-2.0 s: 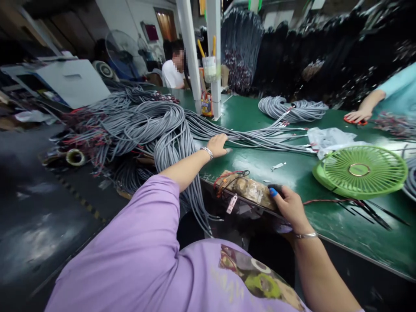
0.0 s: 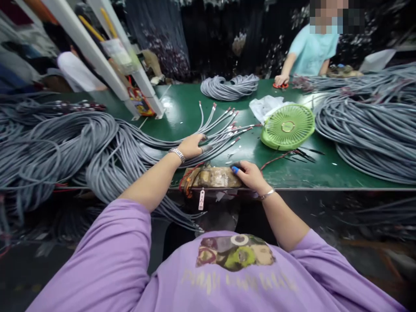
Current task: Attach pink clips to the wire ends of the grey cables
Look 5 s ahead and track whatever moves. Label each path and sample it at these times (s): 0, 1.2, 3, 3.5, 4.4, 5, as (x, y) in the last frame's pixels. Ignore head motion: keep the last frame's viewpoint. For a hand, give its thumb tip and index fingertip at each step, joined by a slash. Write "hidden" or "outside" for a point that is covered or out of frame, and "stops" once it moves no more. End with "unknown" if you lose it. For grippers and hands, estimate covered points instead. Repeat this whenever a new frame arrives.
bunch of grey cables with coloured wire ends: (218, 139) (224, 116) hidden (178, 194) (152, 211) (96, 255)
left hand: (211, 148)/(207, 140) (220, 132)/(213, 128) unknown
right hand: (234, 169)/(234, 171) (232, 167)/(233, 171) (235, 163)/(235, 167) (238, 166)/(236, 166) (205, 235)/(202, 232) (208, 261)/(207, 265)

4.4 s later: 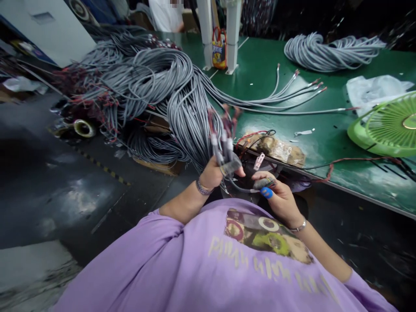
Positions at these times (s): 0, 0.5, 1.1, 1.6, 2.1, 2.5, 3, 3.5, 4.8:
bunch of grey cables with coloured wire ends: (223, 149) (189, 158) (239, 173) (241, 172) (238, 167) (237, 168) (234, 165) (239, 172) (232, 165)
left hand: (240, 166)/(238, 168) (218, 178)/(215, 182) (250, 190)/(249, 185) (250, 188)/(242, 191) (253, 182)/(247, 185) (252, 183)/(244, 183) (250, 180)/(243, 184) (249, 189)/(242, 187) (248, 179)/(242, 182)
right hand: (261, 188)/(255, 185) (259, 207)/(255, 210) (251, 180)/(251, 186) (247, 176)/(249, 178) (253, 177)/(251, 177) (250, 177)/(252, 179) (249, 181)/(249, 180) (245, 181)/(245, 181) (248, 177)/(250, 178)

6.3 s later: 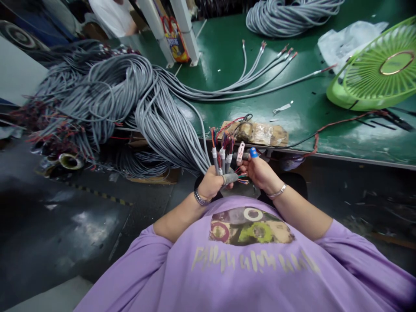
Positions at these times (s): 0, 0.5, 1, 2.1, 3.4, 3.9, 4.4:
left hand: (239, 176)/(233, 179) (240, 170)/(234, 177) (241, 170)/(235, 177) (241, 168)/(236, 174) (238, 167)/(234, 172) (239, 167)/(235, 175) (237, 173)/(233, 178)
right hand: (248, 149)/(240, 159) (250, 142)/(238, 154) (247, 139)/(235, 151) (243, 143)/(236, 152) (248, 140)/(238, 153) (246, 141)/(237, 150) (245, 162)/(236, 167)

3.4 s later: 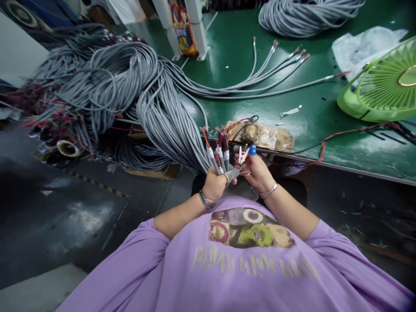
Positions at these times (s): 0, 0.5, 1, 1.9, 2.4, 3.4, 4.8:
bunch of grey cables with coloured wire ends: (219, 158) (222, 159) (218, 166) (215, 162) (224, 168) (217, 161) (217, 162)
right hand: (253, 143)/(241, 155) (250, 144)/(240, 152) (248, 166)/(237, 170) (248, 152)/(243, 159) (238, 172)/(239, 171) (252, 143)/(239, 155) (251, 144)/(239, 155)

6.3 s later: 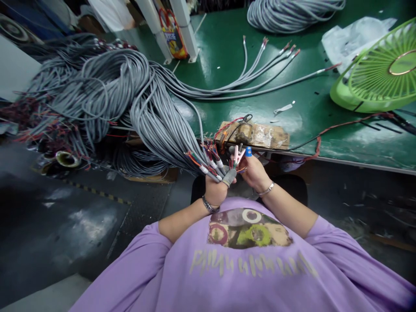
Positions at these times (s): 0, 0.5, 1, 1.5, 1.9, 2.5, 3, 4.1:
left hand: (234, 170)/(233, 177) (239, 171)/(234, 178) (238, 172)/(234, 179) (233, 173)/(232, 179) (238, 179)/(232, 183) (235, 176)/(232, 180) (239, 186)/(233, 188) (231, 175)/(228, 181)
right hand: (246, 145)/(236, 155) (242, 142)/(234, 152) (243, 141)/(234, 153) (250, 144)/(236, 156) (237, 173)/(236, 173) (238, 174)/(237, 173) (231, 177)/(235, 177) (232, 174)/(233, 174)

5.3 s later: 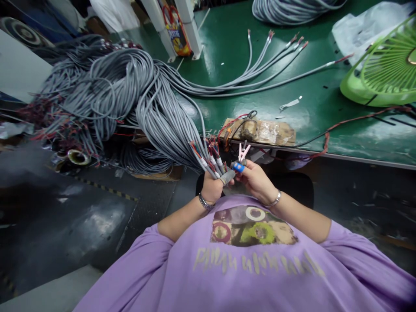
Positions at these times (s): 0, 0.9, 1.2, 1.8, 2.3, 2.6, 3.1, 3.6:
bunch of grey cables with coloured wire ends: (212, 164) (209, 163) (209, 163) (218, 155) (225, 156) (222, 159) (219, 156) (218, 154)
left hand: (234, 172)/(231, 177) (232, 170)/(230, 178) (232, 171)/(230, 178) (239, 169)/(235, 176) (244, 169)/(238, 177) (243, 171)/(237, 178) (241, 166)/(236, 175) (241, 165)/(236, 173)
right hand: (233, 165)/(237, 168) (237, 173)/(239, 172) (238, 179)/(237, 175) (251, 139)/(239, 152) (251, 138)/(236, 150) (257, 138)/(239, 151) (250, 141)/(240, 151) (248, 140)/(240, 151)

